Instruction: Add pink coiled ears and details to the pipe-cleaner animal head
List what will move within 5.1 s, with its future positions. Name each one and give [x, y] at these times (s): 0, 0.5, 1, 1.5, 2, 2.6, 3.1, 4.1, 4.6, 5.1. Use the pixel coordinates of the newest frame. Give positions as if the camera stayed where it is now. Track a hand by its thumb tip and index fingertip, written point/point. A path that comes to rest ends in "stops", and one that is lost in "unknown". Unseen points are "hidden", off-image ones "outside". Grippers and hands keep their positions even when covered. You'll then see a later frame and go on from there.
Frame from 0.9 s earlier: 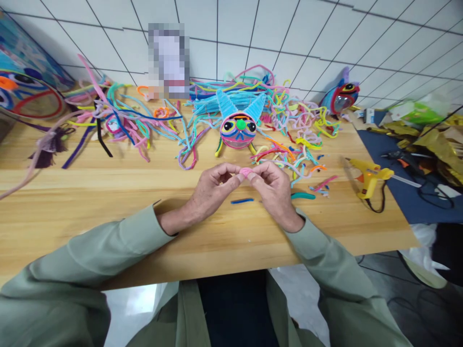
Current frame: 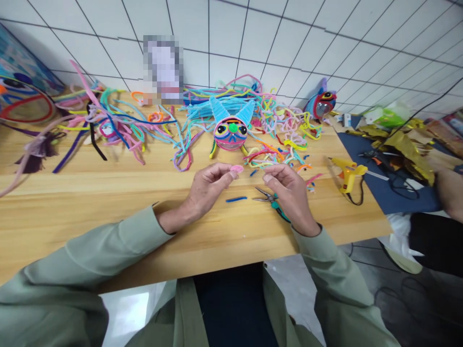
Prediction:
pink pipe-cleaner coil: [237, 170] [245, 183] [244, 187] [238, 170] [242, 174] [242, 176] [243, 175] [242, 177] [241, 172] [234, 171]
left hand: [241, 173]/[239, 173] [237, 184]/[247, 185] [242, 185]/[238, 186] [242, 173]/[236, 176] [247, 179]/[240, 180] [246, 178]/[238, 184] [248, 182]/[241, 182] [247, 183]/[240, 185] [242, 175]/[236, 180] [237, 173]/[230, 173]
right hand: [262, 177]/[263, 173] [247, 177]/[247, 178] [244, 184]/[246, 182] [249, 176]/[251, 177] [240, 177]/[245, 182] [240, 179]/[245, 185] [241, 179]/[246, 185] [241, 182]/[246, 186] [240, 180]/[247, 186] [351, 187]/[363, 190]

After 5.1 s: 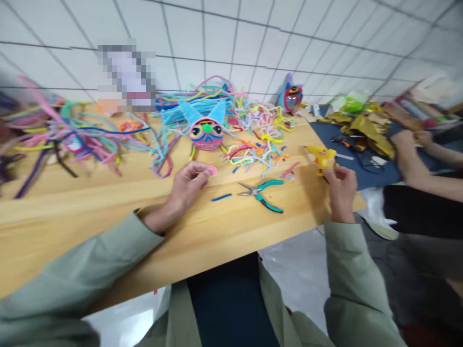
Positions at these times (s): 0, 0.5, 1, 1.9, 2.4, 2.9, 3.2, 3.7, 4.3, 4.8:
pink pipe-cleaner coil: [212, 171] [208, 167] [207, 168] [207, 165] [208, 166] [208, 166] [206, 166] [206, 165] stops
yellow hot glue gun: [323, 158] [320, 154] [313, 127] [232, 155] stops
left hand: [215, 172]/[209, 173] [212, 166]/[204, 171] [212, 167]/[208, 168] [209, 163]/[205, 169] [210, 164]/[206, 170] [210, 164]/[206, 170] [209, 163]/[205, 170] stops
right hand: [324, 170]/[333, 171] [312, 163]/[318, 165] [300, 145]/[302, 139] [235, 167]/[240, 172] [235, 168]/[238, 172] [236, 168]/[242, 174] [236, 168]/[242, 175] [236, 169]/[239, 173] [237, 169]/[248, 176] [233, 169]/[244, 177]

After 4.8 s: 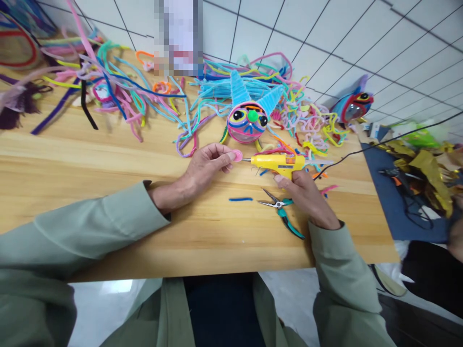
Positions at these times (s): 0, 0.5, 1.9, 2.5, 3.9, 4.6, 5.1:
pink pipe-cleaner coil: [237, 156] [239, 158] [226, 131] [218, 115] [226, 109] stops
yellow hot glue gun: [279, 163] [283, 161] [366, 156] hidden [361, 171] stops
left hand: [243, 157]/[234, 160] [244, 157]/[235, 161] [229, 130]/[219, 134] [222, 112]/[211, 120] [227, 109]/[222, 113] stops
right hand: [269, 174]/[275, 185] [271, 173]/[277, 183] [339, 164]/[332, 171] unknown

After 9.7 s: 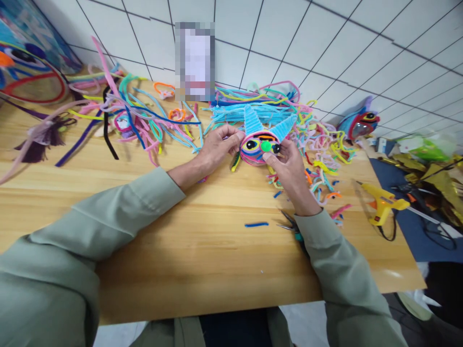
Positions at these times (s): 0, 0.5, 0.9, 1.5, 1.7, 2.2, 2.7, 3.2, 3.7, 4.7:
left hand: [248, 132]/[240, 141] [247, 132]/[240, 140] [249, 134]/[240, 143] [215, 116]/[212, 114] [191, 157]/[195, 155] [197, 185]/[204, 180] [199, 187]/[206, 184] [195, 184]/[201, 183] [179, 171]/[175, 173] [178, 171]/[174, 172]
right hand: [260, 153]/[270, 142] [261, 153]/[270, 143] [260, 153]/[271, 143] [300, 154]/[304, 139] [331, 182]/[326, 185] [330, 182]/[319, 179] [334, 178]/[323, 174] [321, 180]/[314, 176] [364, 192]/[355, 195] [318, 189]/[319, 194]

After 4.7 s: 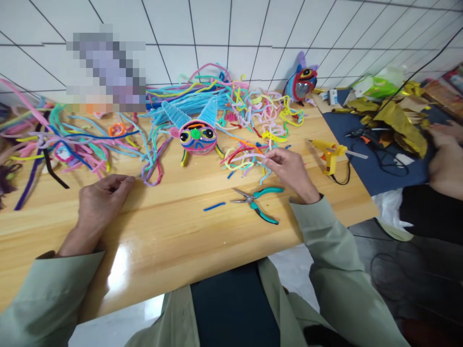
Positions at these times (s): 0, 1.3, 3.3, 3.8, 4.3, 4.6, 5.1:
long pink pipe cleaner: hidden hidden [276, 70] [314, 23] outside [216, 185] [225, 200]
right hand: [262, 160]/[264, 164] [261, 162]/[255, 158] [274, 80]/[278, 79] [295, 35]/[297, 48] [309, 26]/[300, 50] [239, 180]/[235, 184] [234, 195]/[237, 197]

